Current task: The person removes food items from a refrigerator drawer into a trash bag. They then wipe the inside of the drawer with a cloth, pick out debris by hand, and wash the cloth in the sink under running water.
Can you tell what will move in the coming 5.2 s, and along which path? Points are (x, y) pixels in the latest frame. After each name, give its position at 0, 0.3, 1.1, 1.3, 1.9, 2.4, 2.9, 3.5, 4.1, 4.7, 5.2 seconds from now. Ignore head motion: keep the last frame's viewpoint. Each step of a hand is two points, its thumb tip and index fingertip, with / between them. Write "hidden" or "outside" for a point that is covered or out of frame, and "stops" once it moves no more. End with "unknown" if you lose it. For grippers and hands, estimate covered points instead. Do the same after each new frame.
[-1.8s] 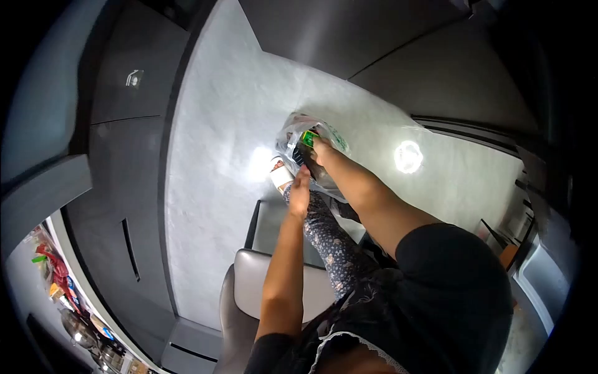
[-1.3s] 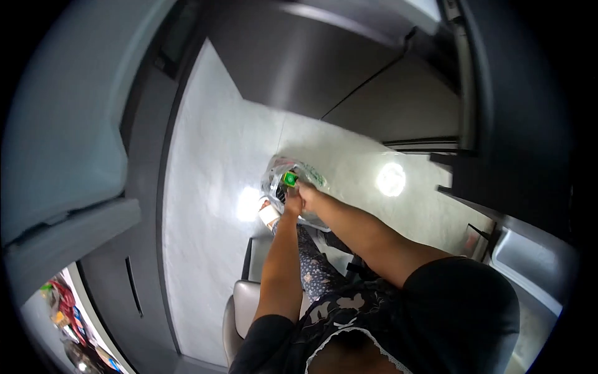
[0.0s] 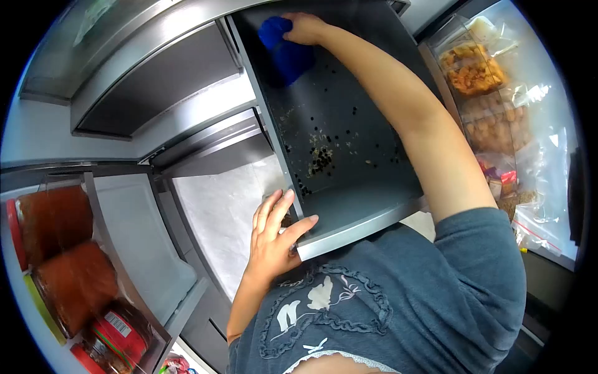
blue cloth: (285, 50) (277, 93) (274, 73) (285, 100) (310, 59) (330, 111) (364, 151) (327, 176) (300, 126) stops
left hand: (302, 240)/(313, 219) (314, 240)/(316, 223) (311, 257)/(317, 245) (315, 259)/(318, 245) (314, 260)/(320, 247) (321, 254)/(322, 238) (318, 255)/(319, 238) (319, 251)/(320, 238) (311, 259)/(321, 243) (305, 266)/(309, 250) (307, 252)/(302, 228)
right hand: (283, 42)/(281, 23) (293, 105)/(275, 88) (282, 84)/(268, 72) (303, 88)/(284, 82) (332, 65)/(315, 55) (363, 109)/(337, 97) (384, 168)/(380, 147) (336, 161)/(325, 142) (351, 192)/(317, 177) (313, 177)/(303, 170) (306, 145)/(308, 141)

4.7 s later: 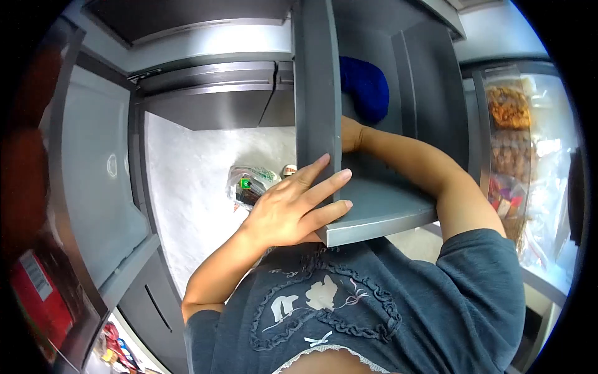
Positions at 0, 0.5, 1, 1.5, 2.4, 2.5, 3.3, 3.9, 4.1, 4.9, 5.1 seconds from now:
left hand: (323, 228)/(343, 206) (324, 213)/(348, 178) (239, 206)/(222, 190) (261, 205)/(258, 201) (251, 171)/(253, 173) (254, 171)/(254, 173) (266, 214)/(265, 203) (265, 166)/(265, 158) (253, 163)/(255, 156) (241, 173)/(246, 168) (239, 180)/(244, 175)
right hand: (319, 148)/(310, 138) (321, 116)/(321, 114) (376, 117)/(383, 150) (254, 177)/(257, 182) (254, 164)/(251, 171) (252, 163)/(250, 171) (451, 165)/(446, 156) (344, 99)/(343, 81) (341, 97)/(334, 84) (347, 50)/(348, 51) (389, 32)/(390, 47)

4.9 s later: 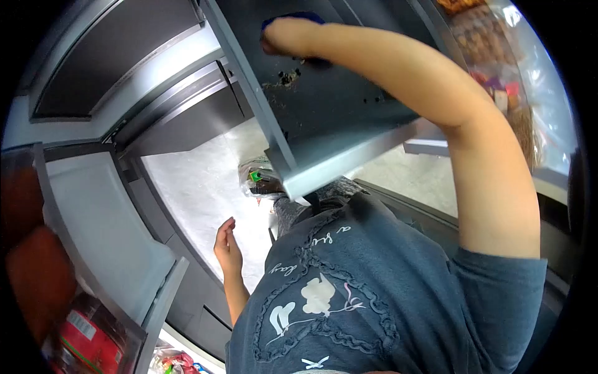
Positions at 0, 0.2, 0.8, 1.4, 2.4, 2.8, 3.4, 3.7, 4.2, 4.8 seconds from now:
blue cloth: (301, 22) (301, 22) (301, 22) (301, 22) (301, 22) (307, 31) (280, 71) (294, 113) (295, 80) (297, 94)
left hand: (228, 228)/(232, 220) (231, 232)/(235, 224) (260, 213)/(259, 208) (254, 188)/(256, 185) (285, 203)/(279, 191) (302, 172)/(276, 143) (325, 145)/(321, 132) (318, 148)/(316, 134) (317, 152)/(315, 137) (321, 150)/(316, 129)
right hand: (270, 48)/(275, 46) (268, 23)/(285, 44) (259, 192)/(263, 195) (257, 177)/(257, 181) (384, 217)/(365, 212) (326, 38)/(301, 15) (288, 77)/(273, 67) (313, 110)/(302, 112) (313, 84)/(301, 92) (311, 91)/(298, 97)

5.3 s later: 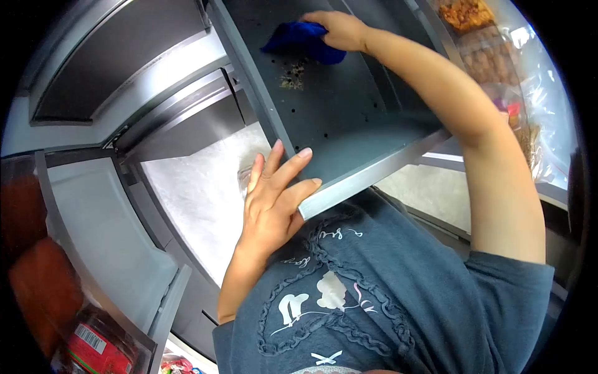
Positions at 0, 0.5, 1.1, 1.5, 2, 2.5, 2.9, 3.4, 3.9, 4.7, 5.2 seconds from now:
blue cloth: (305, 42) (302, 69) (322, 13) stops
left hand: (304, 200)/(314, 182) (314, 206)/(322, 189) (300, 212)/(319, 196) (314, 212)/(322, 195) (312, 210)/(317, 184) (321, 210)/(306, 173) (266, 243)/(252, 235) (269, 223)/(267, 220) (253, 205)/(253, 200) (257, 197)/(257, 191) (279, 234)/(271, 226)
right hand: (321, 33)/(299, 22) (315, 55)/(296, 44) (263, 33)/(254, 13) (285, 113)/(269, 87) (270, 63)/(269, 56) (273, 8)/(285, 13) (256, 255)/(302, 258) (254, 198)/(259, 204) (251, 189)/(257, 191) (258, 190)/(257, 195) (318, 253)/(308, 250)

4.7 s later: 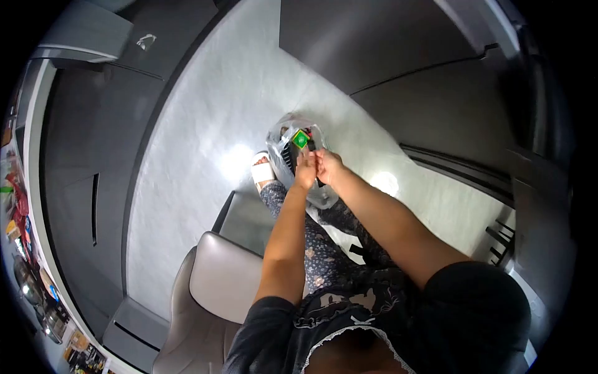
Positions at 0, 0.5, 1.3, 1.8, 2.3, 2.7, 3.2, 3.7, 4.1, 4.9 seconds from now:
left hand: (315, 152)/(316, 147) (428, 254)/(430, 224) (541, 204)/(536, 195) (521, 162)/(513, 152) (514, 164)/(508, 153) (553, 178)/(547, 164) unknown
right hand: (320, 147)/(311, 150) (465, 343)/(451, 327) (538, 223)/(535, 216) (537, 236)/(533, 235) (546, 212)/(539, 206) (548, 205)/(543, 196) unknown

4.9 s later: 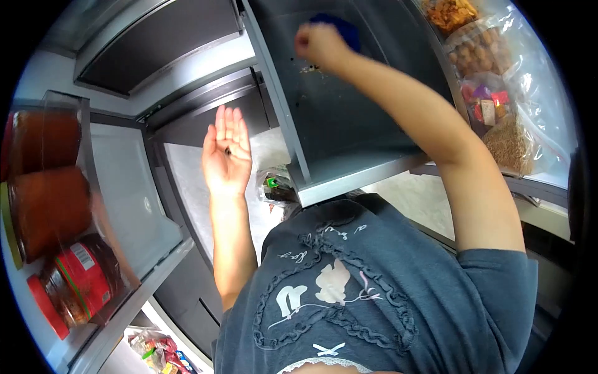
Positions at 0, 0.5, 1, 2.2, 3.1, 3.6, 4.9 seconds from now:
handful of dark seeds and crumbs: (228, 151) (230, 113) (222, 141) (231, 118) (222, 145) (225, 144) (234, 92)
left hand: (209, 126)/(222, 106) (214, 90)/(222, 79) (204, 123)/(212, 105) (209, 101)/(227, 81) (203, 129)/(212, 111) (206, 129)/(216, 111) (210, 72)/(229, 53)
right hand: (302, 52)/(302, 49) (234, 92)/(221, 84) (302, 102)/(295, 96) (246, 31)/(244, 24) (333, 62)/(331, 59) (317, 71)/(313, 67) (237, 63)/(228, 60)

